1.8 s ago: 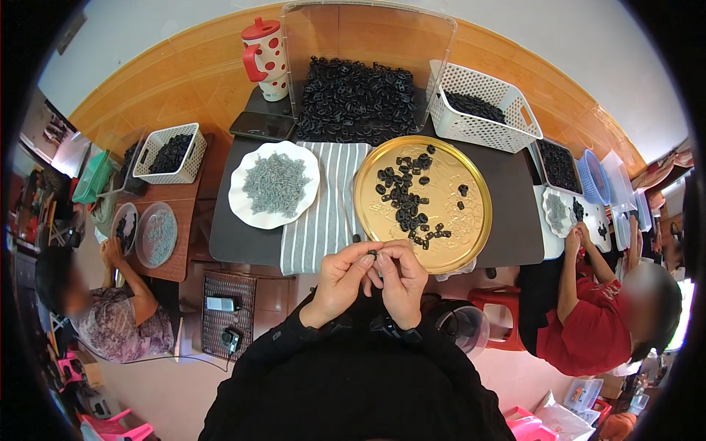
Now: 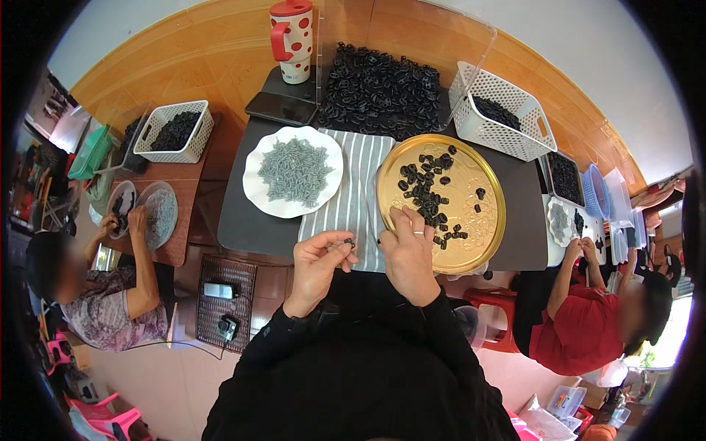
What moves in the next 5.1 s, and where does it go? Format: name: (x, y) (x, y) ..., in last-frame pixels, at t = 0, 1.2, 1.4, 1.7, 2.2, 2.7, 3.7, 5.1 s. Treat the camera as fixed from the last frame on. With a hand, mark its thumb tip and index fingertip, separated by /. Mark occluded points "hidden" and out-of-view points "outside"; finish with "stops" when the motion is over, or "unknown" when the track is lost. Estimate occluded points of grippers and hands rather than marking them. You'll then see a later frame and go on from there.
small black plastic insert: (350, 243) (384, 251) (393, 252) (397, 250) (395, 251) (393, 253) hidden hidden
black oval plastic shell: hidden (415, 231) (412, 239) (405, 245) (403, 246) (401, 248) (396, 251) (398, 258)
left hand: (347, 246)/(353, 235) (381, 255)/(387, 244) (389, 256)/(394, 244) (392, 256)/(399, 238) (393, 256)/(399, 239) (391, 257)/(398, 241) (390, 258)/(396, 242) (389, 263)/(396, 249)
right hand: (390, 246)/(388, 237) (422, 233)/(421, 223) (418, 241)/(416, 235) (415, 246)/(411, 240) (411, 247)/(407, 241) (409, 248)/(405, 244) (404, 253)/(401, 248) (400, 266)/(404, 249)

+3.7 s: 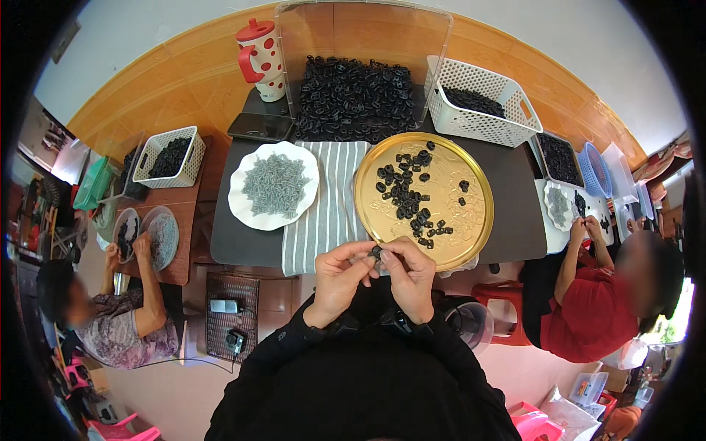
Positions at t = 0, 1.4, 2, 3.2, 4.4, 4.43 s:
black oval plastic shell: (376, 252) (378, 259) (377, 266) (383, 265) hidden hidden
left hand: (371, 260)/(375, 243) (370, 265)/(376, 250) (370, 269)/(375, 258) (374, 271)/(380, 255) (361, 258)/(364, 245) (361, 259)/(365, 246)
right hand: (385, 253)/(381, 248) (382, 267)/(382, 250) (383, 268)/(381, 258) (386, 271)/(388, 254) (455, 158)/(450, 149) (446, 174)/(441, 165)

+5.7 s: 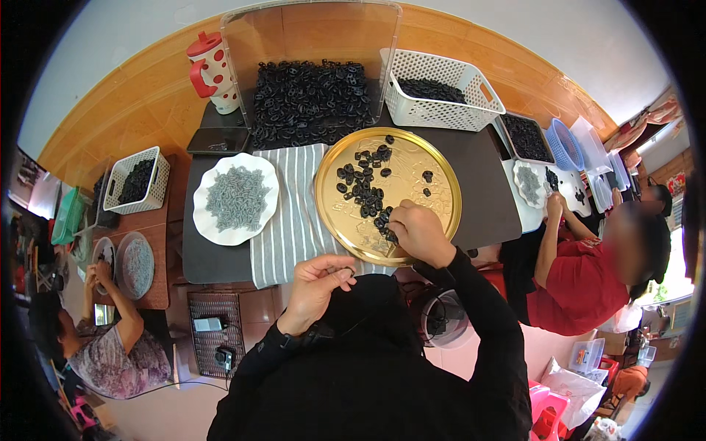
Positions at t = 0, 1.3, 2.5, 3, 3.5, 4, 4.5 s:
black oval plastic shell: hidden hidden hidden (377, 225) (376, 228) (366, 236) (354, 256)
right hand: (395, 224)/(397, 223) (363, 261)/(362, 260) (420, 228)/(419, 223) (382, 227)/(382, 221) (380, 230)/(380, 220) (374, 245)/(371, 236) (362, 258)/(354, 249)

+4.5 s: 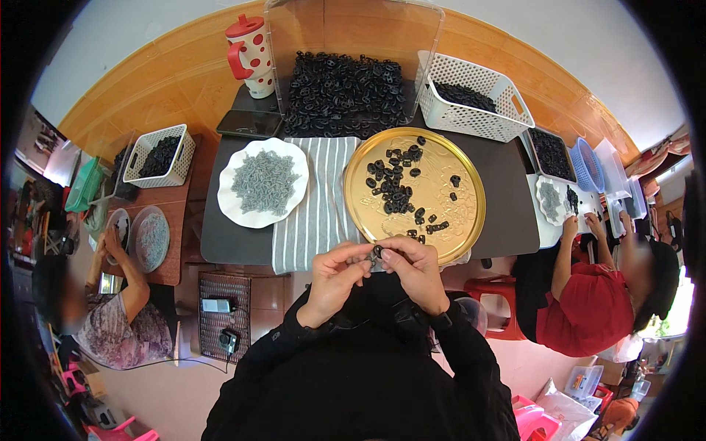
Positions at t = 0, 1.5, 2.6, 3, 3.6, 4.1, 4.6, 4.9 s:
black oval plastic shell: (377, 251) (372, 256) (374, 270) hidden hidden hidden hidden hidden
small black plastic insert: hidden hidden hidden hidden hidden hidden (408, 182) (385, 261)
left hand: (366, 264)/(373, 246) (366, 263)/(368, 249) (368, 271)/(371, 264) (361, 261)/(366, 246) (349, 257)/(354, 247) (356, 263)/(363, 252) (363, 264)/(369, 254) (380, 267)/(383, 255)
right hand: (385, 253)/(378, 244) (376, 265)/(372, 247) (377, 275)/(374, 256) (470, 138)/(466, 128) (412, 177)/(409, 175) (407, 188)/(406, 183) (412, 189)/(410, 186) (392, 255)/(391, 255)

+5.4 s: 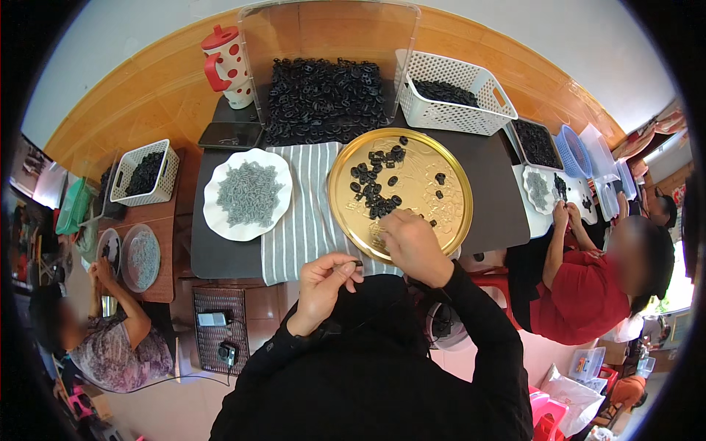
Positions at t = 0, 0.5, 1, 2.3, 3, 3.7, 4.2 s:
small black plastic insert: (359, 263) (350, 259) (362, 263) hidden (357, 263) (350, 257) (339, 257)
black oval plastic shell: hidden hidden hidden hidden hidden (404, 215) (362, 259)
left hand: (351, 265)/(357, 260) (342, 262)/(345, 254) (355, 265)/(358, 251) (358, 272)/(357, 260) (349, 264)/(352, 248) (344, 259)/(346, 246) (333, 259)/(335, 246)
right hand: (389, 234)/(389, 231) (369, 240)/(368, 233) (367, 254)/(365, 254) (366, 265)/(369, 266) (432, 223)/(430, 218) (412, 215)/(416, 211) (371, 262)/(362, 254)

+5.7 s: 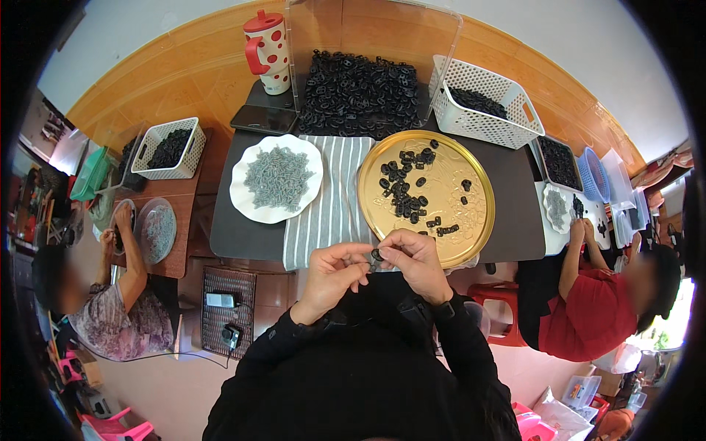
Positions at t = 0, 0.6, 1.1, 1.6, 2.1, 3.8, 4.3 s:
left hand: (364, 266)/(371, 248) (365, 267)/(372, 248) (364, 262)/(369, 245) (368, 266)/(375, 250) (373, 271)/(381, 259) (360, 260)/(364, 247) (380, 252)/(386, 238)
right hand: (382, 251)/(380, 249) (380, 253)/(376, 254) (373, 266)/(373, 246) (377, 269)/(379, 249) (382, 271)/(385, 257) (427, 187)/(426, 181) (416, 225)/(419, 224)

